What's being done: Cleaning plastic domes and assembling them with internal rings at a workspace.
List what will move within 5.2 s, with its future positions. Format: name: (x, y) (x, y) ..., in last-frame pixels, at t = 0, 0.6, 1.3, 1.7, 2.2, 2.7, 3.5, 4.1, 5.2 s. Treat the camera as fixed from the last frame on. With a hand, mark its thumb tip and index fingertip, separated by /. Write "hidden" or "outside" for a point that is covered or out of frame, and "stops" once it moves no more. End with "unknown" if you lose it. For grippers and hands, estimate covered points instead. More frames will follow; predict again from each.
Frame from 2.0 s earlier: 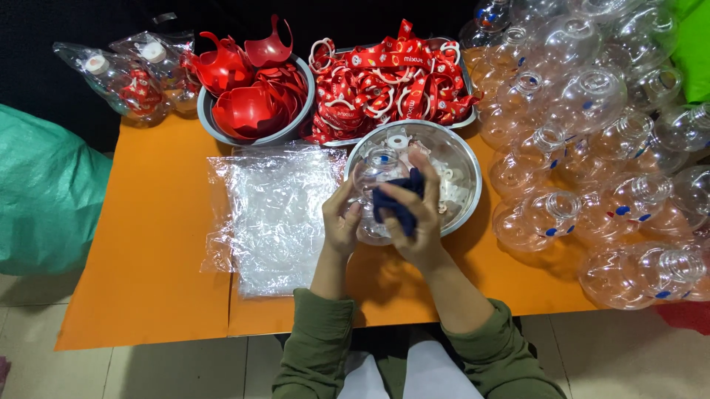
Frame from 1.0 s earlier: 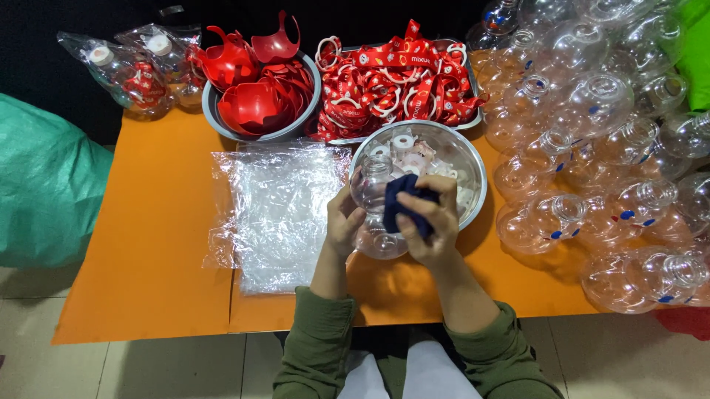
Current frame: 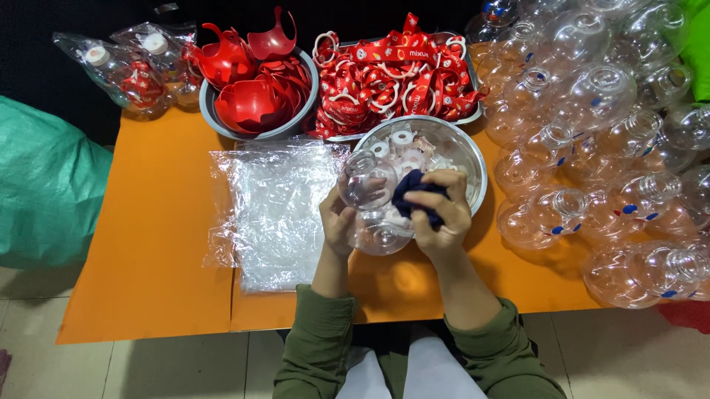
clear plastic snowman-shaped bottle: (374, 205) (381, 204) (379, 202) (374, 210) (305, 211) (333, 223) (330, 229) stops
navy blue cloth: (417, 196) (418, 187) (395, 203) (400, 253) (454, 269) (449, 246) (434, 237) stops
left hand: (350, 206)/(356, 170) (373, 218)/(355, 165) (367, 211)/(358, 164) (355, 218)/(356, 170) (313, 232)/(274, 212) (355, 232)/(305, 222) (331, 242)/(291, 220) (291, 163)/(272, 146) (302, 158)/(275, 136)
right hand: (416, 206)/(408, 198) (409, 198)/(415, 177) (394, 209)/(390, 197) (399, 241)/(395, 230) (447, 262)/(453, 264) (430, 252)/(430, 244) (424, 274)/(434, 240) (403, 227)/(395, 182) (263, 137)/(254, 118)

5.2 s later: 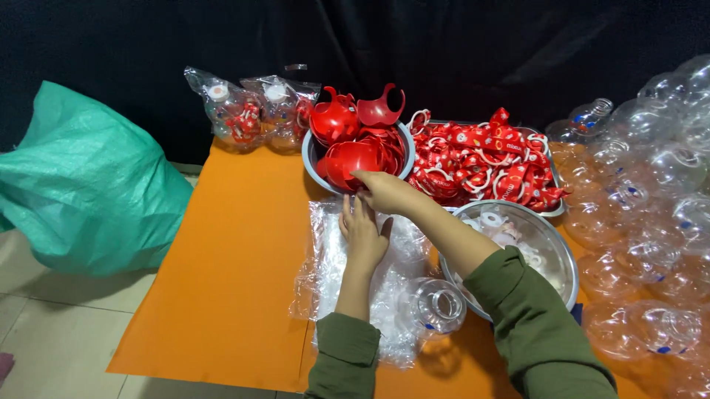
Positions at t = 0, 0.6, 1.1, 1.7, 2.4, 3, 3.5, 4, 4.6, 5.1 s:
clear plastic snowman-shaped bottle: (436, 307) (436, 307) (436, 307) (436, 307) (436, 307) (477, 366) (480, 370) (472, 361) (471, 354) (471, 354)
red plastic cape-shaped shell: (353, 164) (359, 161) (367, 160) (402, 157) (542, 316) (578, 370) (563, 363) (566, 372) outside outside
left hand: (393, 222)/(369, 196) (395, 218)/(371, 194) (389, 218)/(359, 185) (376, 216)/(371, 197) (498, 394)/(467, 330) (488, 358)/(467, 335) (476, 358)/(469, 340) (456, 320)/(470, 319) outside/(470, 376) outside
right hand: (361, 196)/(354, 177) (369, 181)/(367, 171) (372, 186)/(374, 176) (408, 164)/(419, 153) (560, 309)/(556, 291) (594, 369)/(589, 357) (585, 367)/(578, 352) (583, 375)/(575, 360) outside outside

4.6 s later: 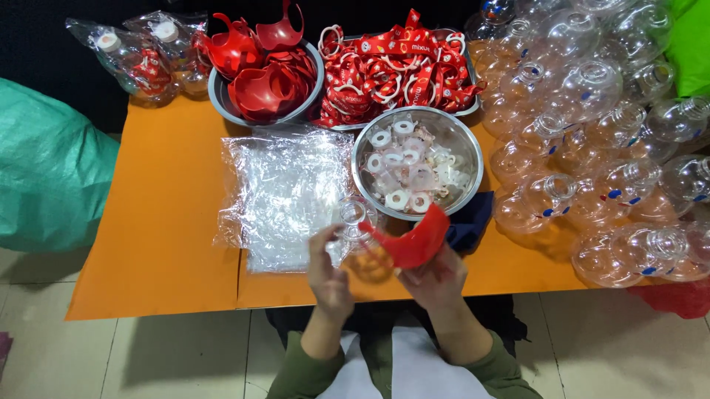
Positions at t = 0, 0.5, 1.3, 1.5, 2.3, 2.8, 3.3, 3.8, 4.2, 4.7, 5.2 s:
clear plastic snowman-shaped bottle: (355, 222) (355, 222) (355, 222) (355, 222) (356, 224) (355, 226) (348, 227) (349, 231) (354, 234) (352, 235) (357, 245)
red plastic cape-shaped shell: (413, 241) (360, 274) (368, 273) (374, 271) (367, 265) (365, 262) (358, 260) stops
left hand: (334, 285)/(338, 228) (346, 271)/(351, 262) (341, 263)/(344, 257) (332, 244)/(327, 225) (360, 250)/(349, 249) (354, 248)/(346, 252) (341, 245)/(337, 255) (336, 242)/(334, 256) (337, 240)/(334, 258) (336, 240)/(334, 255) (330, 242)/(332, 264)
right hand: (443, 238)/(444, 277) (397, 303)/(378, 265) (384, 259)/(380, 250) (389, 253)/(385, 245) (374, 238)/(380, 219) (372, 240)/(380, 247) (366, 235)/(375, 247) (370, 233)/(373, 248) (374, 231)/(379, 248) (376, 230)/(380, 246) (384, 229)/(379, 246)

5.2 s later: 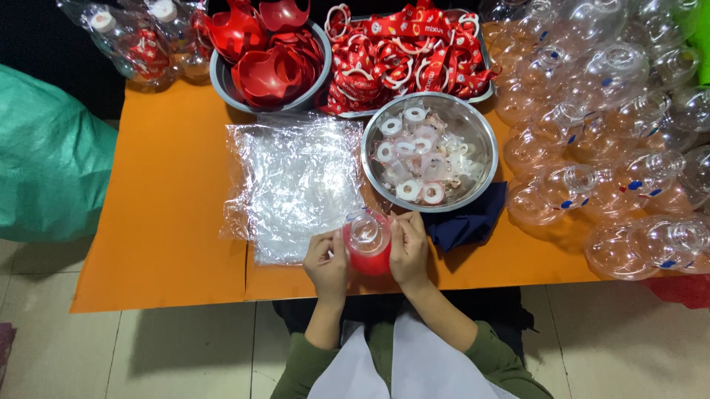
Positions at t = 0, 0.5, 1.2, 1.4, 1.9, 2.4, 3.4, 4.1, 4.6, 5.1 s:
clear plastic snowman-shaped bottle: (367, 237) (365, 237) (351, 213) stops
navy blue cloth: (466, 221) (466, 221) (466, 221) (466, 221) (466, 221) (466, 221) (466, 221) (466, 221) (459, 220) (482, 206)
red plastic cape-shaped shell: (368, 250) (366, 248) (352, 223) stops
white translucent bottle cap: hidden hidden hidden hidden hidden hidden (434, 148) (425, 153) (417, 155) (409, 155)
left hand: (339, 235)/(342, 257) (336, 235)/(341, 237) (326, 216)/(325, 203) (320, 221)/(318, 208) (450, 201)/(452, 185) (444, 177)/(429, 149) (442, 164)/(431, 147) (435, 161)/(413, 143) (433, 164)/(401, 147) (425, 158)/(407, 140)
right hand: (395, 221)/(389, 238) (392, 225)/(392, 226) (370, 228)/(373, 203) (393, 227)/(392, 204) (462, 151)/(456, 141) (438, 145)/(434, 134) (438, 156)/(442, 129) (451, 227)/(451, 216) (439, 238)/(448, 227) (461, 205)/(474, 211)

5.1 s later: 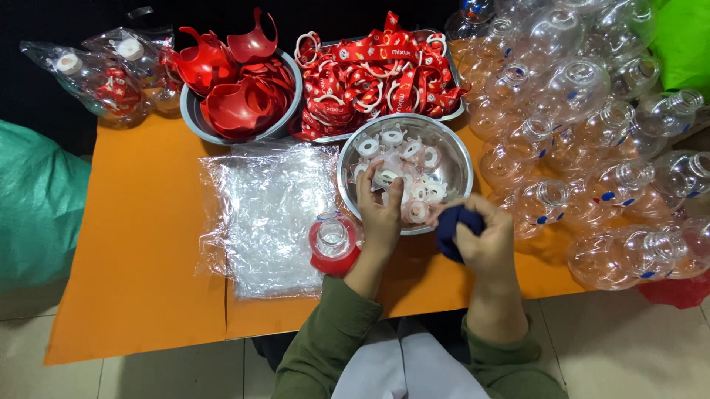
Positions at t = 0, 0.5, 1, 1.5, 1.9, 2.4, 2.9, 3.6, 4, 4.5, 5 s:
navy blue cloth: (457, 229) (421, 164) (428, 183) (413, 186) (411, 193) (415, 191) (421, 195) (422, 200) (421, 202) (416, 196) (420, 189)
white translucent bottle cap: (386, 177) (383, 181) (385, 182) (383, 194) (384, 192) (386, 189) (390, 189) (393, 187) (393, 185) (392, 178) (392, 173)
left hand: (402, 179)/(384, 162) (386, 184)/(377, 163) (379, 184)/(374, 165) (363, 187)/(382, 178) (368, 183)/(389, 179) (373, 187)/(386, 174) (380, 192)/(391, 175) (409, 202)/(370, 166) (401, 202)/(384, 163) (394, 192)/(385, 169) (384, 191)/(353, 155)
right hand: (440, 226)/(454, 231) (416, 182)/(416, 159) (423, 182)/(404, 174) (404, 197)/(395, 182) (405, 204)/(397, 199) (411, 207)/(400, 195) (410, 207)/(398, 201) (413, 194)/(403, 196) (412, 191)/(406, 195) (407, 186)/(397, 185) (401, 175)/(405, 171)

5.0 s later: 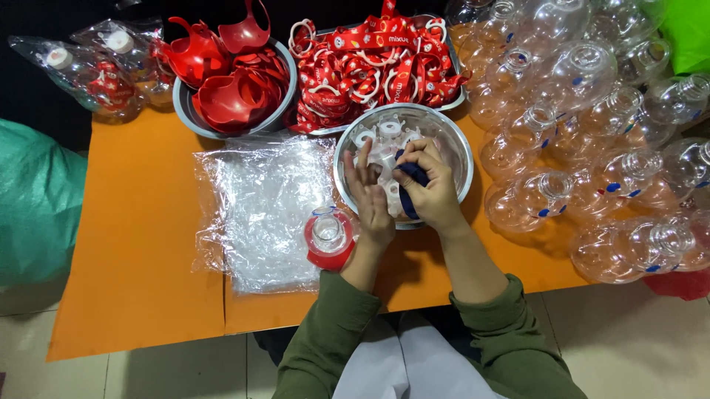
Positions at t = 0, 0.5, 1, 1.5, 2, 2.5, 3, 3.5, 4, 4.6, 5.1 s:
navy blue cloth: (410, 184) (394, 190) (397, 190) (402, 196) (404, 198) (407, 202) (411, 196) (408, 197) (405, 177) (391, 181) (394, 188)
left hand: (376, 185)/(345, 149) (362, 182)/(349, 149) (364, 185)/(349, 152) (367, 190)/(352, 155) (369, 194)/(356, 158) (383, 194)/(366, 160) (387, 186)/(377, 160) (383, 183)/(376, 180) (374, 175)/(368, 171) (363, 178)/(368, 170) (366, 178)/(371, 174)
right hand: (394, 169)/(398, 165) (385, 183)/(381, 179) (388, 182)/(379, 175) (387, 190)/(385, 180) (386, 185)/(391, 181) (387, 196)/(394, 185) (393, 183)/(405, 177) (392, 190)/(397, 177) (402, 172)/(399, 152) (386, 177)/(378, 165) (390, 177)/(382, 165)

